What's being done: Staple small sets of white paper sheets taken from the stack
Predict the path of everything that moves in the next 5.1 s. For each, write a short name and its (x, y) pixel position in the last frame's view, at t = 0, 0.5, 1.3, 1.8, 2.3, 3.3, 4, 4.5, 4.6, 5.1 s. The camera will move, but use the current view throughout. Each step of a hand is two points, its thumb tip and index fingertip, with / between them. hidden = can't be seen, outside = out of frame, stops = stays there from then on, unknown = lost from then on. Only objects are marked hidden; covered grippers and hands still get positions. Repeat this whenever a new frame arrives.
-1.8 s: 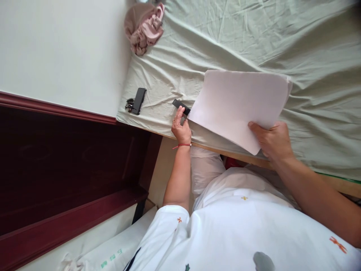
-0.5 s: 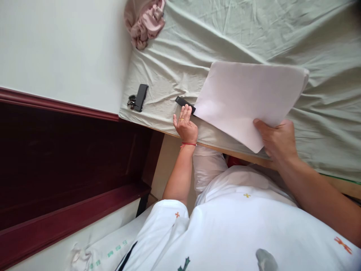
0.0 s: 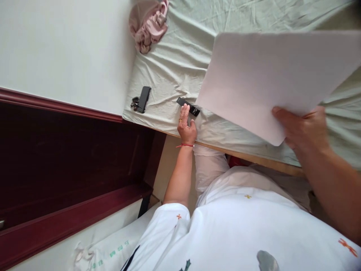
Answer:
stack of white paper sheets: (269, 81) (255, 97) (253, 103) (249, 98) (256, 100) (258, 92) (260, 90) (262, 89) (265, 87) (258, 91)
right hand: (269, 111)/(274, 111) (269, 114)/(272, 110) (268, 113)/(267, 110) (271, 106)/(268, 116) (275, 105)/(277, 118) (276, 104)/(277, 120) (274, 104)/(272, 116) (277, 102)/(276, 116) stops

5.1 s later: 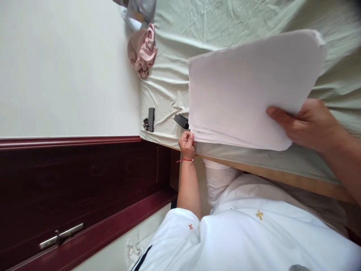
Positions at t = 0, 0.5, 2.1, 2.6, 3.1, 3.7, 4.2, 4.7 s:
stack of white paper sheets: (251, 93) (255, 90) (241, 119) (234, 118) (249, 139) (254, 140) (271, 165) (258, 103)
left hand: (193, 130)/(193, 137) (192, 131)/(193, 134) (192, 135)/(190, 139) (195, 144)/(187, 134) (196, 143)/(195, 134) (193, 148)/(198, 142) (205, 147)/(208, 140) (194, 127)/(196, 125)
right hand: (271, 107)/(275, 120) (270, 111)/(273, 120) (274, 124)/(261, 118) (279, 126)/(273, 118) (297, 134)/(264, 128) (309, 127)/(270, 127) (286, 131)/(264, 130) (273, 115)/(273, 107)

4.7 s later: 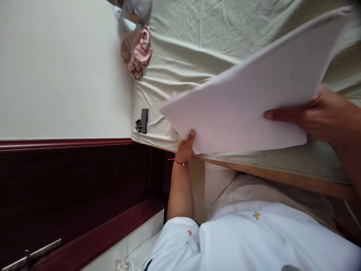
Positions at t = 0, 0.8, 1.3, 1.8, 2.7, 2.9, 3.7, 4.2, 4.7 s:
stack of white paper sheets: (251, 105) (243, 119) (244, 116) (261, 89) (262, 91) (261, 91) (249, 100) (248, 106) (240, 108)
left hand: (189, 129)/(191, 127) (194, 143)/(190, 135) unknown
right hand: (266, 116)/(265, 109) (270, 121)/(282, 105) (266, 124)/(272, 106) unknown

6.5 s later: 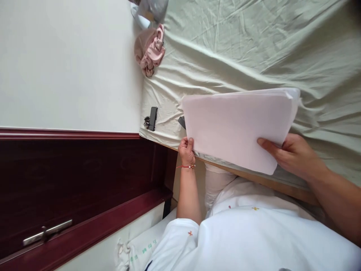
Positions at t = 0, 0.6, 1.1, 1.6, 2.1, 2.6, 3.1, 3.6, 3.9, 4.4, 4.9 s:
stack of white paper sheets: (238, 128) (249, 119) (252, 116) (248, 118) (250, 117) (253, 115) (255, 113) (253, 115) (253, 114) (248, 119) (248, 119)
left hand: (193, 137)/(190, 141) (191, 137)/(190, 146) (189, 139)/(192, 141) (190, 139)/(191, 145) (189, 138)/(190, 146) (191, 139)/(191, 147) (193, 141)/(192, 147) (186, 140)/(191, 145) (190, 138)/(191, 145) stops

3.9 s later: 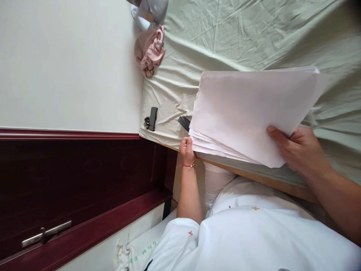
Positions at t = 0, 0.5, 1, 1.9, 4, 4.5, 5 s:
stack of white paper sheets: (252, 114) (247, 118) (247, 118) (244, 121) (243, 142) (239, 114) (250, 124)
left hand: (190, 138)/(191, 144) (189, 137)/(189, 138) (187, 137)/(190, 142) (185, 137)/(189, 140) (189, 149)/(197, 139) (196, 138)/(198, 138) (199, 138)/(201, 137)
right hand: (267, 129)/(264, 134) (264, 130)/(261, 136) (264, 130)/(262, 136) (262, 132)/(262, 141) (264, 139)/(251, 132) (257, 113)/(263, 99) (267, 126)/(272, 119)

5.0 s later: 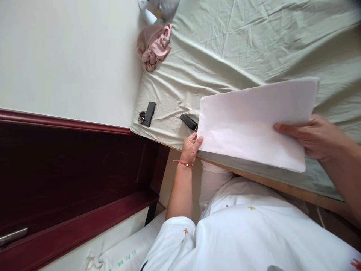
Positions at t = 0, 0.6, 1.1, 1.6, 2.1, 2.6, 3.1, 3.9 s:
stack of white paper sheets: (255, 126) (251, 126) (248, 126) (249, 126) (264, 125) (239, 123) (240, 118) (250, 107)
left hand: (203, 136)/(204, 136) (196, 135)/(192, 135) (188, 137)/(191, 124) (190, 141)/(195, 126) (181, 139)/(186, 136) (197, 136)/(198, 138) (200, 137)/(196, 142) (199, 137)/(196, 143)
right hand: (272, 128)/(275, 123) (265, 131)/(266, 128) (261, 133)/(260, 133) (259, 133)/(258, 134) (293, 128)/(287, 122) (267, 119)/(257, 113) (270, 114)/(260, 114) (277, 106)/(272, 110)

